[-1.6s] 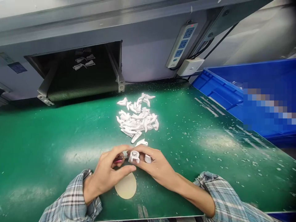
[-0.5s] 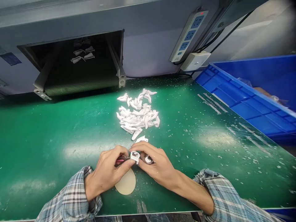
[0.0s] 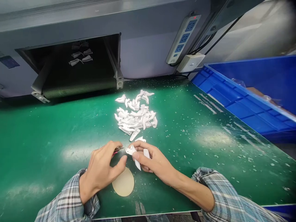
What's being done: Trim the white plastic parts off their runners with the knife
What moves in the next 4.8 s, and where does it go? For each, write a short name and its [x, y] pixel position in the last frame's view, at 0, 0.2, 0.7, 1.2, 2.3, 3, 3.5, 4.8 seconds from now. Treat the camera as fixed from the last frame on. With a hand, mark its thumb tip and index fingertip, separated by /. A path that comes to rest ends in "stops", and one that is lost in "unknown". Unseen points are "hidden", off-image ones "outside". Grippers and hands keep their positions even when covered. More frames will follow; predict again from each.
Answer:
pink-handled craft knife: [117, 151] [118, 152] [118, 153] [107, 156] [124, 153] [115, 152] [111, 146] [118, 164]
bunch of white plastic parts: [138, 155] [139, 156] [138, 156] [138, 156] [137, 152] [135, 155] [132, 157] [136, 157]
left hand: [123, 154]/[122, 149] [125, 154]/[117, 156] [126, 155]/[116, 158] [126, 155]/[116, 160] [125, 154]/[127, 151] [123, 152]/[119, 151] [115, 146]/[120, 140] [129, 165]/[119, 172]
right hand: [132, 153]/[129, 152] [131, 153]/[131, 152] [131, 153]/[132, 153] [130, 153]/[131, 152] [136, 142]/[130, 149] [133, 147]/[125, 149] [131, 153]/[123, 150] [132, 155]/[125, 151]

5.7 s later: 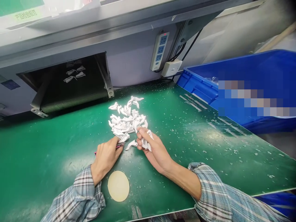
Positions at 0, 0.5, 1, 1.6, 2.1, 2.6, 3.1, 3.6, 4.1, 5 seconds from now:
pink-handled craft knife: [118, 146] [112, 158] [118, 166] [118, 167] [113, 156] [112, 160] [104, 161] [100, 146] [117, 166] [116, 167]
bunch of white plastic parts: [147, 140] [135, 152] [134, 160] [134, 160] [132, 159] [132, 158] [132, 159] [132, 155] [130, 149] [133, 159]
white plastic part: [124, 138] [127, 151] [124, 161] [124, 160] [123, 156] [123, 157] [123, 156] hidden hidden hidden
white plastic part: hidden [105, 139] [105, 139] [105, 139] [105, 139] [105, 139] [105, 139] [105, 139] [121, 149] [122, 161]
left hand: [120, 145]/[118, 145] [122, 161]/[120, 159] [125, 165]/[115, 172] [125, 166]/[116, 174] [118, 158]/[116, 154] [119, 158]/[110, 163] [119, 160]/[111, 166] [104, 145]/[103, 141] [119, 159]/[119, 159] [125, 167]/[114, 173]
right hand: [140, 130]/[138, 131] [125, 153]/[123, 149] [128, 159]/[121, 155] [128, 159]/[122, 156] [121, 158]/[121, 157] [121, 157]/[125, 157] [121, 158]/[125, 157] [127, 149]/[121, 146] [121, 153]/[125, 150] [127, 162]/[122, 157]

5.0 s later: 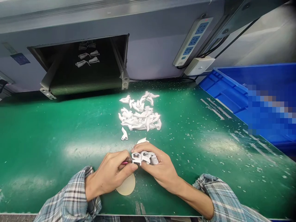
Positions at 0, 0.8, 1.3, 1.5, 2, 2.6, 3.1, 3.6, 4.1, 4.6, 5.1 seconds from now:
pink-handled craft knife: [125, 162] [127, 163] [124, 162] [117, 159] [121, 154] [111, 156] [110, 157] [127, 152] [129, 154] [112, 153] [112, 151]
white plastic part: [136, 158] [137, 159] [136, 158] [133, 155] [136, 153] [135, 153] [134, 153] [139, 150] [137, 150] [136, 152] [129, 152]
left hand: [136, 164]/[122, 167] [137, 165]/[122, 168] [133, 162]/[126, 165] [127, 155]/[128, 152] [129, 155]/[118, 158] [130, 155]/[117, 158] [129, 156]/[117, 160] [126, 153]/[130, 151] [128, 156]/[130, 151] [122, 150]/[122, 143] [123, 148]/[123, 147]
right hand: [138, 159]/[134, 153] [138, 159]/[136, 154] [136, 160]/[134, 153] [132, 161]/[129, 150] [134, 155]/[133, 149] [133, 155]/[134, 151] [132, 156]/[134, 151] [140, 146]/[134, 142] [139, 147]/[133, 143] [136, 149]/[130, 147] [135, 154]/[129, 146]

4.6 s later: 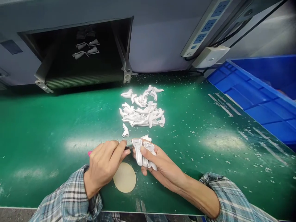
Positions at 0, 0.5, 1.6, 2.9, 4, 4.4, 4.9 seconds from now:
pink-handled craft knife: [112, 150] [112, 148] [110, 152] [118, 139] [126, 158] [125, 160] [116, 153]
bunch of white plastic parts: [145, 155] [145, 157] [144, 157] [152, 152] [149, 159] [149, 161] [144, 155]
white plastic part: [138, 151] [130, 150] [134, 152] hidden hidden hidden hidden
white plastic part: [125, 131] [125, 131] [125, 131] [124, 132] [137, 156] [138, 158] [134, 154]
left hand: [123, 148]/[123, 140] [124, 146]/[124, 145] [137, 163]/[123, 153] [120, 136]/[125, 132] [135, 159]/[125, 164] [136, 161]/[122, 166] [128, 150]/[129, 149]
right hand: [138, 148]/[131, 145] [137, 153]/[131, 144] [138, 148]/[130, 146] [143, 144]/[140, 142] [142, 157]/[137, 150] [142, 157]/[138, 152] [132, 161]/[131, 150]

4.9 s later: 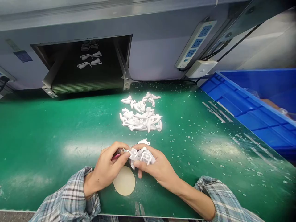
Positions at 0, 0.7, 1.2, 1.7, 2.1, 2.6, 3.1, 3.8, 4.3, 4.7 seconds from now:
pink-handled craft knife: [117, 155] [121, 152] [110, 153] [121, 147] [126, 147] [128, 152] [129, 153] [116, 154] [116, 144] [122, 147]
bunch of white plastic parts: [143, 157] [144, 157] [144, 159] [144, 154] [146, 151] [147, 151] [145, 152] [143, 153] [141, 158] [142, 157]
white plastic part: [133, 155] [135, 155] [135, 155] [136, 152] [139, 148] [139, 149] [137, 149] [133, 147] stops
left hand: [128, 152]/[129, 151] [130, 154]/[118, 156] [130, 155]/[118, 157] [122, 149]/[124, 150] [122, 151]/[128, 145] [127, 155]/[131, 150] [128, 155]/[130, 150] [126, 151]/[126, 147] [116, 145]/[119, 148] [130, 157]/[123, 149]
right hand: [132, 163]/[130, 153] [135, 157]/[128, 153] [134, 159]/[132, 157] [138, 149]/[131, 143] [140, 145]/[133, 139] [140, 146]/[132, 140] [138, 146]/[132, 139] [137, 150]/[133, 142] [135, 151]/[127, 147] [136, 151]/[129, 145]

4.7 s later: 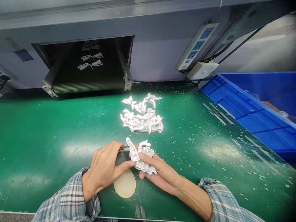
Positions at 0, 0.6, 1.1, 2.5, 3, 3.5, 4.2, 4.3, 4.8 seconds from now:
pink-handled craft knife: [122, 149] [123, 151] [114, 156] [122, 151] [127, 161] [129, 162] [120, 160] [118, 155] [121, 154]
bunch of white plastic parts: [143, 159] [143, 158] [145, 156] [146, 152] [146, 161] [146, 162] [144, 159] [143, 159] [146, 157]
white plastic part: [145, 143] [145, 143] [145, 143] [137, 150] [139, 157] [139, 159] [135, 156] [134, 156] [136, 156]
left hand: [131, 159]/[123, 150] [132, 161]/[121, 156] [127, 155]/[117, 163] [131, 156]/[128, 154] [136, 163]/[129, 165] [136, 163]/[126, 168] [130, 157]/[131, 154] [128, 153]/[130, 153] [129, 157]/[117, 157]
right hand: [137, 153]/[130, 146] [138, 154]/[129, 145] [140, 152]/[131, 142] [135, 155]/[134, 149] [138, 159]/[135, 152] [140, 159]/[136, 153] [133, 162]/[132, 154] [133, 163]/[130, 154] [136, 158]/[131, 151]

